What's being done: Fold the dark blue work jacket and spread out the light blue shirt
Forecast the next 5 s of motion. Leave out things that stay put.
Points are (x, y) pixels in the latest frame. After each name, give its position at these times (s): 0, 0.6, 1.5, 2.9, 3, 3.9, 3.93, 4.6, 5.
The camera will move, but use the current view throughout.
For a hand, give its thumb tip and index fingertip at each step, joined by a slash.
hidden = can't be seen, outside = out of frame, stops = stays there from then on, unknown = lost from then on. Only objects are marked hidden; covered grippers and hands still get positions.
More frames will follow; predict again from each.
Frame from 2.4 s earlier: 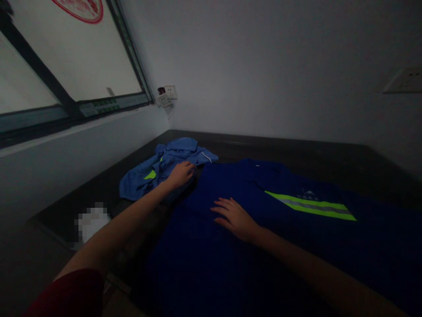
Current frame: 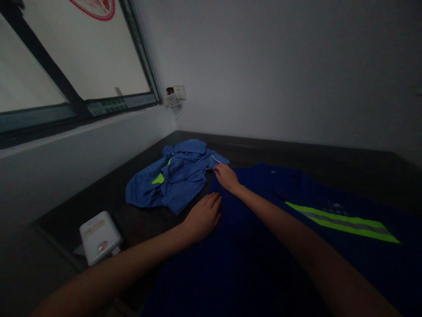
dark blue work jacket: (274, 247) (279, 266) stops
left hand: (219, 214)/(222, 200) (216, 218)/(216, 199) (230, 186)/(228, 176) (229, 187)/(232, 178) (229, 187)/(232, 178) (233, 188)/(236, 179) (237, 191)/(240, 182) (298, 241)/(304, 220) (305, 253)/(316, 243)
right hand: (216, 171)/(212, 171) (209, 177)/(211, 170) (262, 285)/(246, 249) (273, 249)/(263, 225) (287, 238)/(279, 216) (303, 246)/(293, 223) (308, 251)/(298, 226) unknown

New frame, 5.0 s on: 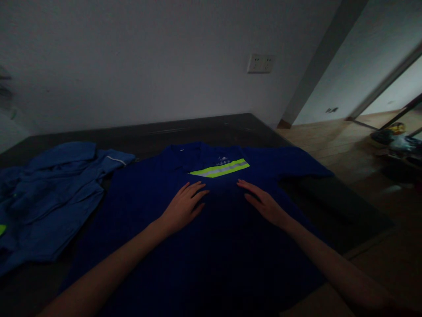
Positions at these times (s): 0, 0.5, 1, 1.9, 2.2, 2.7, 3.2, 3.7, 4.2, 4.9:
left hand: (203, 204)/(210, 192) (214, 224)/(223, 205) (215, 225)/(223, 205) (216, 232)/(225, 206) (216, 228)/(224, 204) (223, 203)/(228, 187) (247, 202)/(254, 191) (249, 202)/(253, 188) (253, 215)/(253, 194) (254, 219)/(252, 190)
right hand: (244, 196)/(236, 184) (265, 209)/(262, 206) (264, 213)/(262, 202) (259, 213)/(259, 208) (268, 196)/(266, 194) (243, 206)/(239, 191) (259, 205)/(260, 199) (261, 212)/(262, 207) (263, 214)/(258, 209) (254, 209)/(245, 190)

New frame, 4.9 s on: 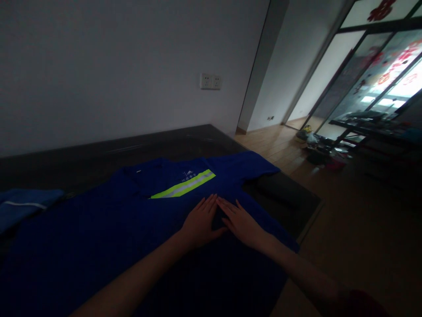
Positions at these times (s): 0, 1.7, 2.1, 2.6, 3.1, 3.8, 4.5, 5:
dark blue work jacket: (165, 242) (176, 232) (179, 237) (168, 247) (170, 250) (170, 246) (171, 245) (169, 238)
left hand: (226, 230)/(220, 200) (228, 234)/(229, 205) (172, 185)/(182, 180) (108, 216)/(123, 210) (172, 204)/(177, 198) (157, 208)/(145, 227) (110, 259)/(115, 237) (100, 257)/(101, 239)
right hand: (224, 220)/(214, 203) (270, 141)/(270, 139) (232, 147)/(230, 135) (202, 239)/(187, 222) (183, 250)/(167, 232) (188, 234)/(178, 239) (205, 158)/(199, 159) (207, 161)/(202, 163)

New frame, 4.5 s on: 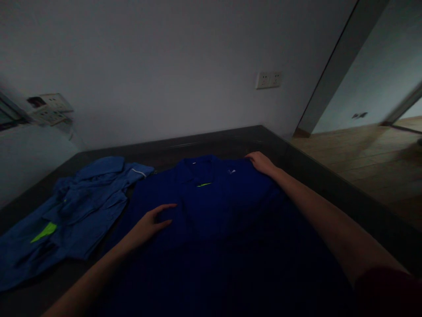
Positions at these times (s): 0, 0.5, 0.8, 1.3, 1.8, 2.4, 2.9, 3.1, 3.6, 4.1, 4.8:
dark blue work jacket: (211, 229) (210, 223) (210, 223) (205, 224) (207, 225) (214, 214) (216, 212) (215, 213) (215, 211) (219, 213) (215, 213)
left hand: (175, 219)/(177, 206) (170, 215)/(170, 204) (160, 214)/(161, 197) (153, 221)/(154, 205) unknown
right hand: (251, 160)/(245, 159) (254, 163)/(247, 164) (253, 159)/(250, 162) (249, 161)/(246, 163) (274, 170)/(269, 170) (288, 200)/(277, 191) (292, 202)/(286, 203) (293, 201)/(290, 204) (302, 204)/(296, 204) (293, 201)/(289, 200) (294, 202)/(289, 201)

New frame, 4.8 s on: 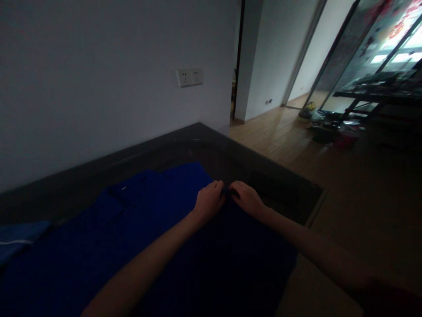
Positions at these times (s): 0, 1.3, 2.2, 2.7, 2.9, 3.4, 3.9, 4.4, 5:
left hand: (222, 195)/(223, 190) (223, 197)/(223, 194) (227, 214)/(234, 202) (229, 215)/(234, 198) (229, 215)/(234, 197) (211, 189)/(216, 177) (205, 178)/(199, 168) (210, 171)/(201, 162) (205, 165)/(204, 158)
right hand: (233, 194)/(229, 194) (238, 203)/(229, 202) (245, 202)/(235, 205) (242, 193)/(232, 194) (242, 193)/(232, 195) (236, 188)/(227, 184) (227, 222)/(221, 200) unknown

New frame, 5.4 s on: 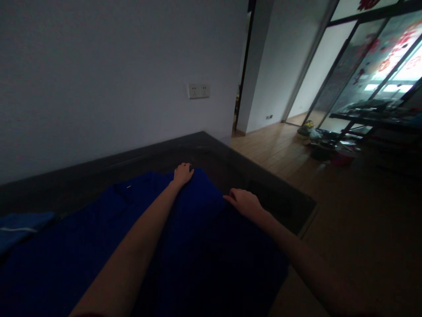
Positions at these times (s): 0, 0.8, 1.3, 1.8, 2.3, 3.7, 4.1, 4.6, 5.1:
dark blue work jacket: (158, 245) (165, 244) (167, 232) (165, 231) (159, 251) (134, 254) stops
left hand: (193, 169)/(192, 167) (193, 166)/(192, 166) (191, 162)/(188, 162) (179, 156)/(176, 152) (87, 211)/(89, 206) unknown
right hand: (225, 196)/(231, 199) (221, 197)/(227, 199) (217, 188)/(223, 189) (221, 187)/(223, 185) (187, 183)/(184, 183) (153, 178)/(158, 170) (153, 177)/(158, 169) (182, 177)/(184, 168) (190, 182)/(189, 172)

